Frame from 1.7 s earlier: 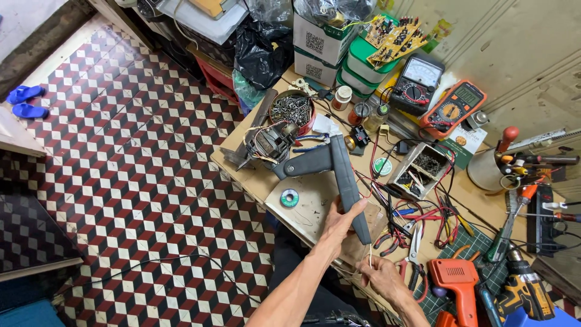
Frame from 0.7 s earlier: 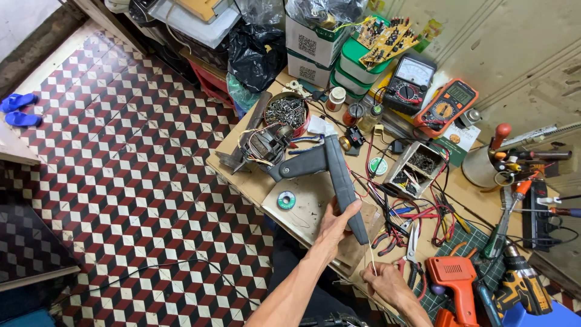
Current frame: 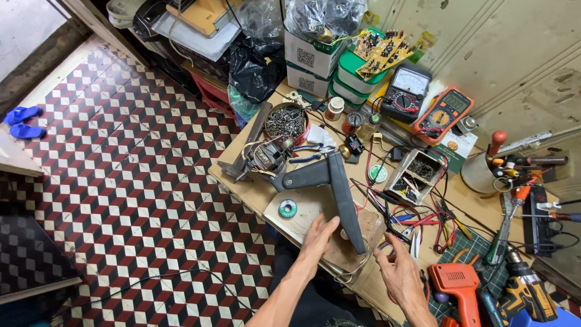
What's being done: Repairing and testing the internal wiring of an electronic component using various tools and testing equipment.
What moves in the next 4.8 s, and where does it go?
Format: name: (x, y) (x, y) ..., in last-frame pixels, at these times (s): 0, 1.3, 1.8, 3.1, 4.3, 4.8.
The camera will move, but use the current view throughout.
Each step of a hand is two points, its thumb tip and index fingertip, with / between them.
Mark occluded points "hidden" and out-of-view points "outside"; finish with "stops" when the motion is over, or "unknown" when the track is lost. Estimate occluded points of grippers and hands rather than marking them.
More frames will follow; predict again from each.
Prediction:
metal fan motor with wires: (267, 157) (256, 152) (265, 154) (271, 153) stops
left hand: (335, 222)/(320, 216) (245, 157)/(248, 160) (261, 164)/(262, 169) (264, 155)/(265, 161) (260, 169)/(263, 167) (258, 167)/(261, 163)
right hand: (377, 251)/(388, 234) (258, 158)/(262, 152) (259, 175)/(259, 163) (264, 172)/(269, 168) (270, 182)/(278, 172) (274, 177)/(277, 174)

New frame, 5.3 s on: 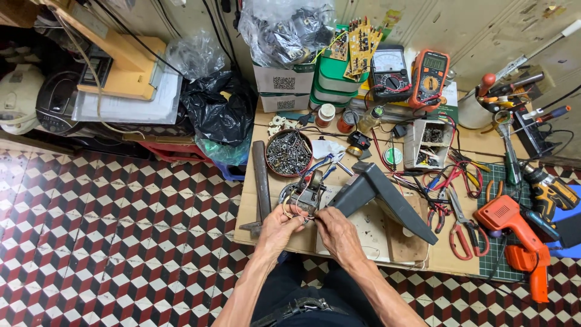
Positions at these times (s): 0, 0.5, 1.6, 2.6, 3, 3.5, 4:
left hand: (302, 217)/(301, 212) (309, 213)/(303, 208) (292, 208)/(292, 211) (299, 215)/(299, 214) (299, 219)/(299, 215) (302, 218)/(302, 214) (303, 216)/(301, 211)
right hand: (317, 223)/(317, 216) (319, 228)/(318, 221) (301, 224)/(302, 216) (305, 224)/(304, 216) (319, 230)/(319, 216) (311, 223)/(313, 218) (312, 219)/(313, 217)

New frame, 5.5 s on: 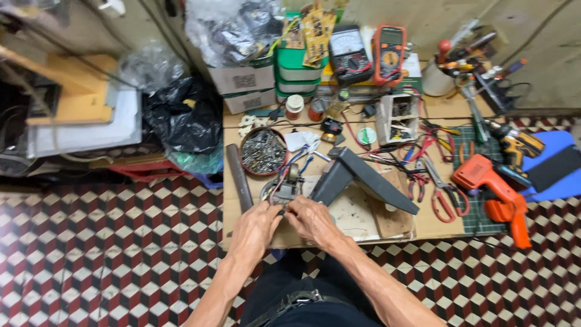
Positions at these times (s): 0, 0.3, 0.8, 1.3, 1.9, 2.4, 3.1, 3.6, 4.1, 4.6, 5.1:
metal fan motor with wires: (284, 191) (288, 191) (294, 183) (275, 204) (285, 187) stops
bundle of white zip ties: (367, 38) (367, 38) (367, 38) (367, 38) (367, 38) (367, 38) (359, 52) (400, 29) (474, 62) (486, 84) (514, 123)
single white zip tie: hidden hidden hidden hidden hidden hidden hidden hidden hidden outside (502, 96)
left hand: (279, 218)/(278, 209) (278, 215)/(274, 214) (279, 213)/(280, 201) (274, 211)/(270, 198) (408, 169)/(393, 138) (395, 107)/(381, 93) (358, 60)/(356, 62) (404, 30)/(392, 29) (489, 63)/(474, 60) (510, 79)/(495, 74) (532, 119)/(524, 108)
right hand: (289, 215)/(290, 211) (290, 215)/(294, 215) (295, 212)/(293, 202) (430, 150)/(421, 156) (476, 80)/(485, 62) (450, 88)/(465, 65) (404, 157)/(409, 143) (467, 68)/(461, 62) (527, 37)/(521, 30) outside (526, 77)/(513, 86)

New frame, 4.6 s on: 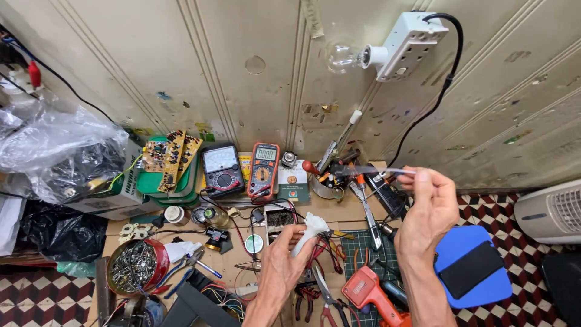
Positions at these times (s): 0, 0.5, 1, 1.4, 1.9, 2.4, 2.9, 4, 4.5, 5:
metal fan motor with wires: (136, 314) (136, 314) (136, 314) (136, 314) (136, 314) (136, 314) (136, 314) outside outside outside
bundle of white zip ties: (309, 232) (350, 266) (337, 150) (312, 145) stops
single white zip tie: (379, 171) (324, 246) (390, 250) (361, 256) (270, 312) outside outside outside outside outside
left hand: (313, 240)/(304, 230) (354, 273)/(347, 259) (344, 152)/(338, 144) (341, 193)/(334, 176) outside outside outside outside outside outside
right hand: (402, 174)/(396, 172) (346, 226)/(342, 230) (432, 255)/(426, 252) (394, 250)/(390, 244) (275, 308)/(265, 302) outside (127, 326)/(130, 322) (128, 312)/(129, 319) outside outside

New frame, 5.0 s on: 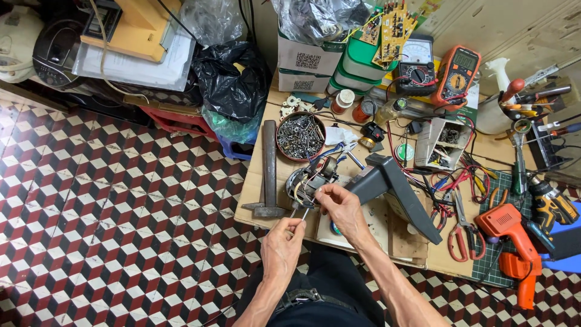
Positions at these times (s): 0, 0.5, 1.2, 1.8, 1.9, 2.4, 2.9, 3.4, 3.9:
single white zip tie: (306, 212) (305, 220) (310, 204) (310, 204) (309, 202) (311, 203) (309, 205) (310, 201) (312, 199)
left hand: (304, 226)/(300, 225) (306, 221)/(301, 217) (308, 213)/(307, 207) (306, 211)/(308, 208) (306, 213)/(307, 209) (308, 212)/(308, 209) (305, 214)/(302, 213) (308, 207)/(305, 208) (310, 206)/(307, 206)
right hand: (318, 194)/(317, 196) (316, 205)/(317, 200) (318, 206)/(317, 203) (320, 197)/(313, 199) (318, 195)/(312, 195) (320, 201)/(316, 199) (318, 201)/(313, 199) (318, 199)/(316, 197) (323, 195)/(318, 195)

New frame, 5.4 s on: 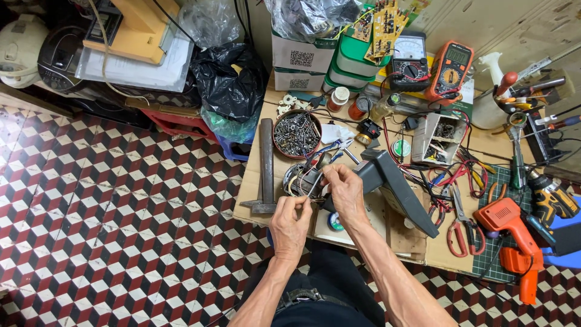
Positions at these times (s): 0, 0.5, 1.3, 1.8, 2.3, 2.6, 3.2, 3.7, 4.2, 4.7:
single white zip tie: (314, 185) (314, 189) (304, 182) (306, 180) (315, 192) (314, 190) (313, 193) (307, 199) (309, 207) (308, 218)
left hand: (308, 202)/(303, 199) (310, 208)/(298, 194) (306, 199)/(301, 196) (305, 201)/(300, 200) (294, 202)/(298, 200) (302, 199)/(306, 199) (306, 200)/(308, 202) (301, 201)/(308, 198) stops
right hand: (326, 168)/(322, 173) (332, 169)/(326, 177) (326, 165)/(323, 171) (330, 163)/(325, 170) (319, 201)/(316, 195) (316, 202)/(313, 197) (316, 203)/(314, 199) (317, 201)/(314, 197) (317, 205)/(314, 201) (335, 201)/(328, 197)

